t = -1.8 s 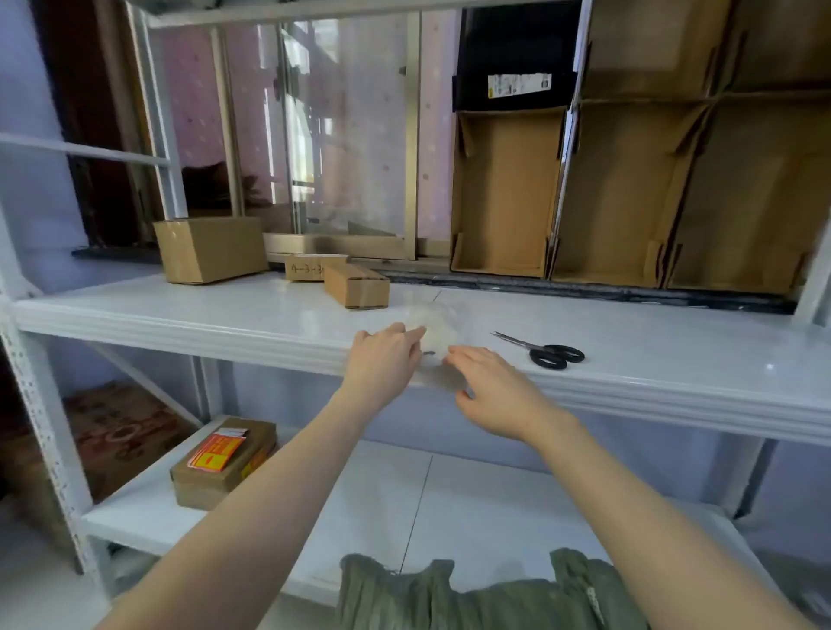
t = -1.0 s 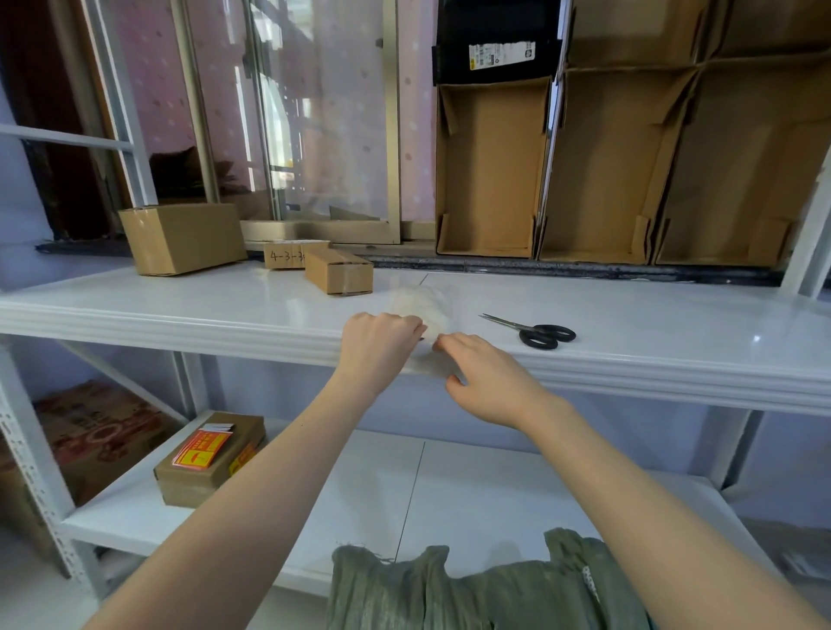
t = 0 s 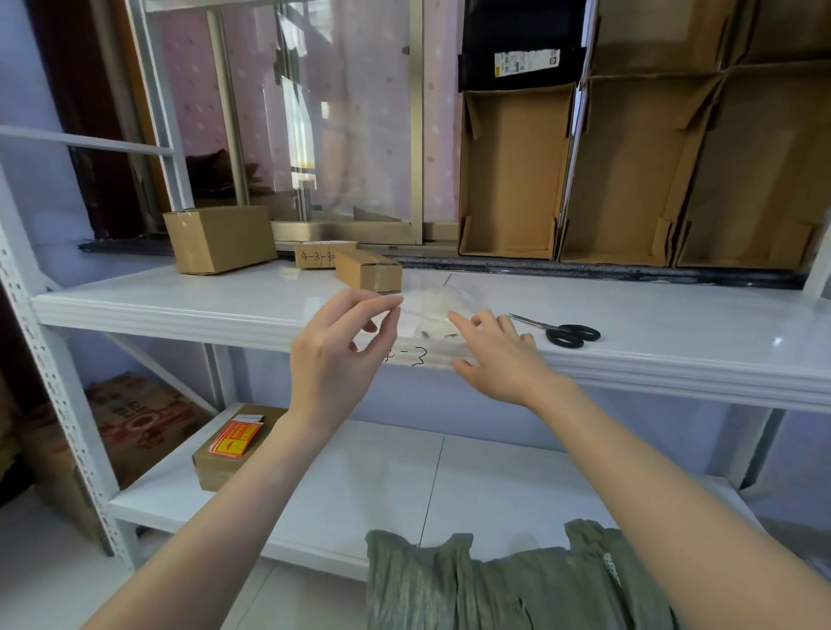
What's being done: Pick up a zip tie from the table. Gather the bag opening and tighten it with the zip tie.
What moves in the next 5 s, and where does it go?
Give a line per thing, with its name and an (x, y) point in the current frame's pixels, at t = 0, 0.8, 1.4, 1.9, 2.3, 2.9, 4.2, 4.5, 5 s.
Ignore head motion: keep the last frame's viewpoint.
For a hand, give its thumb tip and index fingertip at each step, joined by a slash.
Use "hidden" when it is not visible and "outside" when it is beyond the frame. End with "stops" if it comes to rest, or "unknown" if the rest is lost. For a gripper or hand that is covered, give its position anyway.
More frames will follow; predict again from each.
white zip tie: (418, 313) (574, 341) outside (734, 608) outside (728, 580) hidden hidden hidden
green woven sack: (513, 585) (513, 585) (513, 585) outside outside outside outside outside outside
left hand: (390, 309)/(396, 301) (560, 442)/(545, 381) outside (671, 619)/(636, 546) (661, 614)/(607, 540) (673, 592)/(587, 539) (576, 560)/(569, 581) (622, 568)/(646, 566) (565, 532)/(587, 548)
right hand: (455, 353)/(450, 312) (559, 366)/(544, 372) (788, 596)/outside (711, 602)/(699, 610) (761, 600)/outside outside/(714, 621) (626, 605)/(659, 544) (601, 604)/(631, 560) (616, 606)/(643, 553)

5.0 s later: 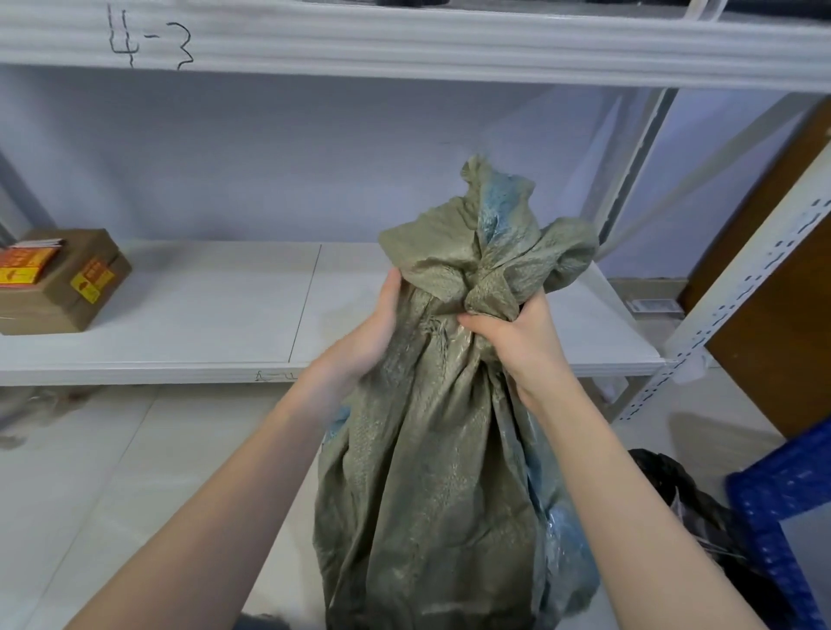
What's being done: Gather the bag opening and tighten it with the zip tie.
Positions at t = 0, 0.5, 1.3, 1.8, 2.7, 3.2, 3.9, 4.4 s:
white zip tie: hidden (526, 429) (524, 418) (524, 410) (507, 258) (550, 295) (514, 242) (497, 268)
left hand: (404, 256)/(436, 281) (415, 250)/(465, 252) (489, 333)/(499, 302) (464, 268)/(467, 267) (434, 275)/(431, 264) (429, 292)/(419, 286) (436, 275)/(436, 248) (453, 264)/(438, 233)
right hand: (456, 317)/(488, 269) (431, 310)/(452, 274) (441, 300)/(466, 276) (417, 327)/(470, 297) (503, 270)/(485, 299) (582, 230)/(547, 236) (506, 251)/(485, 263) (480, 273)/(471, 282)

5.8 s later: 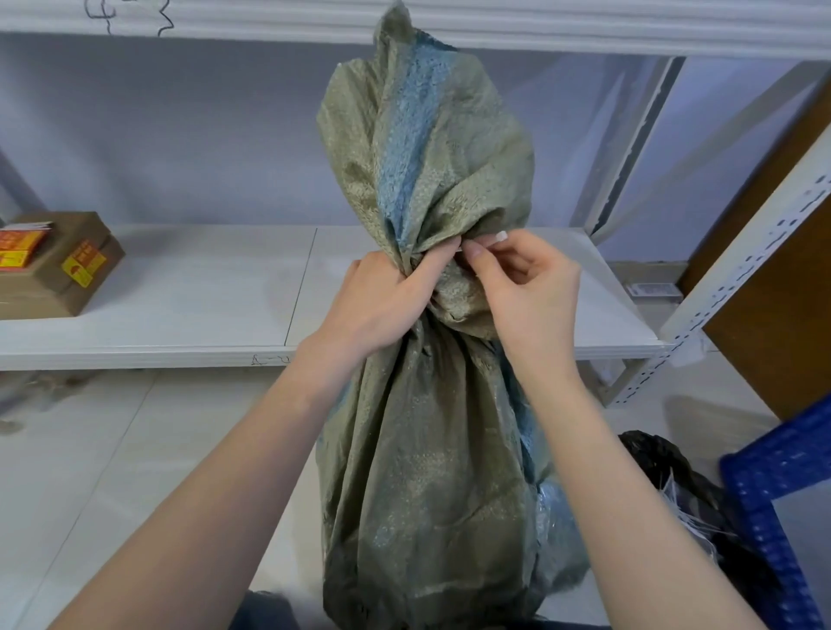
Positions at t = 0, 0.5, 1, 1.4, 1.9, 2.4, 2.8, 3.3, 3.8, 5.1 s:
white zip tie: (491, 240) (467, 266) (453, 275) (439, 282) (439, 280) (439, 292) (438, 248) (430, 228) (470, 265) (466, 262)
green woven sack: (436, 400) (435, 402) (436, 411) (433, 418) (437, 415) (439, 415) (446, 415) (441, 411) (440, 411) (447, 416)
left hand: (460, 231)/(458, 230) (448, 233)/(423, 205) (435, 264)/(393, 281) (424, 276)/(383, 287) (428, 283)/(392, 286) (388, 272)/(398, 258) (469, 262)/(460, 253) (443, 253)/(438, 246) (460, 261)/(457, 270) (468, 264)/(468, 237)
right hand: (467, 244)/(467, 253) (441, 265)/(447, 272) (427, 287)/(452, 293) (419, 293)/(443, 301) (420, 293)/(443, 304) (426, 303)/(449, 308) (451, 279)/(471, 280) (460, 268)/(461, 257) (453, 279)/(477, 272) (471, 266)/(459, 265)

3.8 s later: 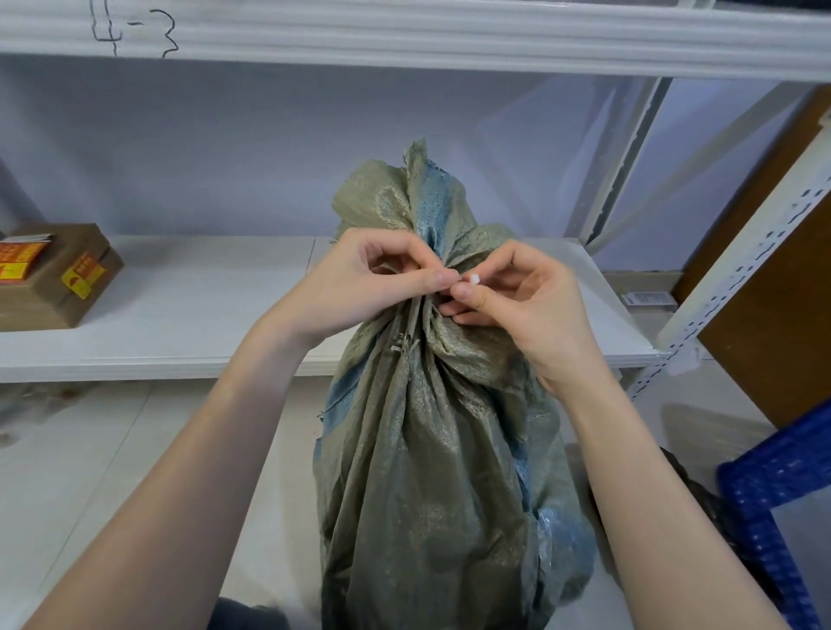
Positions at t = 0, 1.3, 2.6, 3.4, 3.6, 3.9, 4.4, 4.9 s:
white zip tie: (467, 278) (464, 275) (464, 276) (476, 278) (459, 282) (462, 279) (483, 278) (486, 279)
left hand: (458, 275)/(454, 283) (465, 277)/(466, 251) (450, 286)/(446, 279) (453, 283)/(445, 285) (445, 285)/(440, 286) (437, 284)/(432, 283) (442, 294)/(441, 293) (440, 290)/(434, 292)
right hand: (451, 292)/(474, 285) (468, 279)/(457, 278) (498, 252)/(499, 287) (461, 265)/(473, 304) (464, 264)/(473, 303) (482, 260)/(480, 290) (439, 276)/(458, 315) (456, 275)/(464, 309)

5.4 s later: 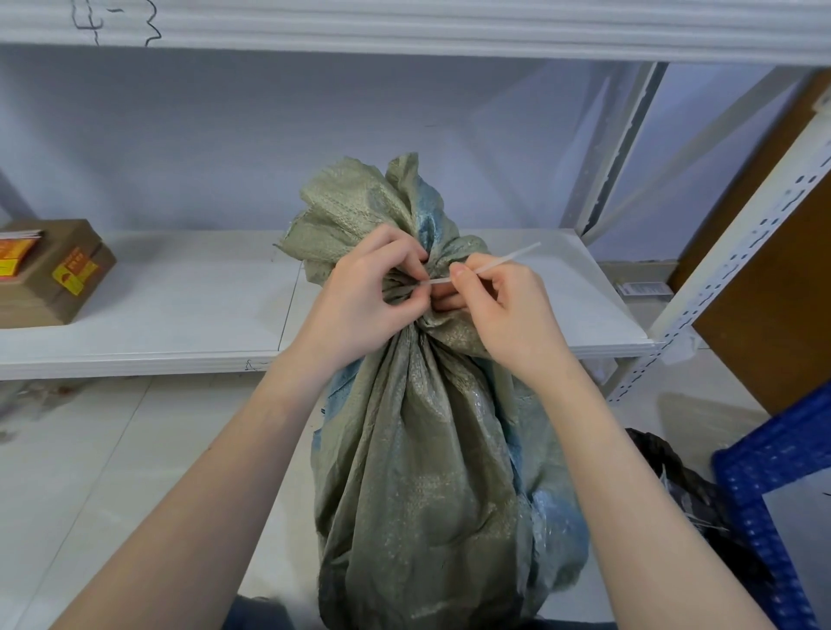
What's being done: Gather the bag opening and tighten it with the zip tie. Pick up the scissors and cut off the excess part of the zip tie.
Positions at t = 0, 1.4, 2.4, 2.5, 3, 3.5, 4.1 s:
white zip tie: (470, 271) (431, 272) stops
green woven sack: (436, 420) (422, 443) stops
black-handled scissors: hidden outside outside outside outside outside (499, 209)
left hand: (422, 282)/(420, 283) (380, 224)/(360, 124) (350, 2)/outside (350, 3)/outside (361, 6)/outside outside (407, 252)/(415, 250)
right hand: (452, 265)/(442, 299) (459, 223)/(496, 130) outside outside outside outside (497, 241)/(521, 247)

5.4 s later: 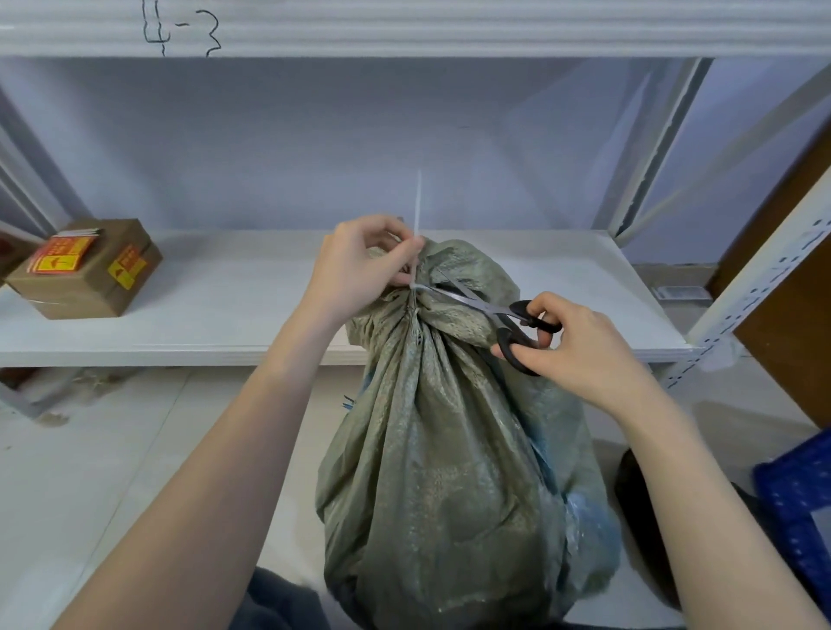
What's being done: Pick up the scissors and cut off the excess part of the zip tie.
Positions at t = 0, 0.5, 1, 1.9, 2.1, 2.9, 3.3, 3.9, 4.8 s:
white zip tie: (415, 236) (443, 232) (442, 232) (442, 240) (446, 236) (451, 236) (451, 235) (447, 233) (454, 235)
black-handled scissors: (496, 313) (479, 301) (462, 299) (466, 303) (467, 303) (472, 300) (467, 300) (457, 298) (459, 298)
left hand: (422, 242)/(419, 251) (449, 236)/(441, 243) (448, 238)/(441, 244) (449, 249)/(443, 256) (454, 241)/(446, 248) (453, 239)/(449, 247) (452, 240)/(448, 246) (448, 243)/(442, 249) (455, 244)/(452, 248)
right hand: (494, 345)/(523, 333) (476, 318)/(499, 302) (438, 324)/(481, 316) (448, 327)/(480, 320) (444, 332)/(478, 318) (452, 329)/(485, 317) (446, 331)/(480, 318) (446, 321)/(484, 318) (426, 333)/(486, 322)

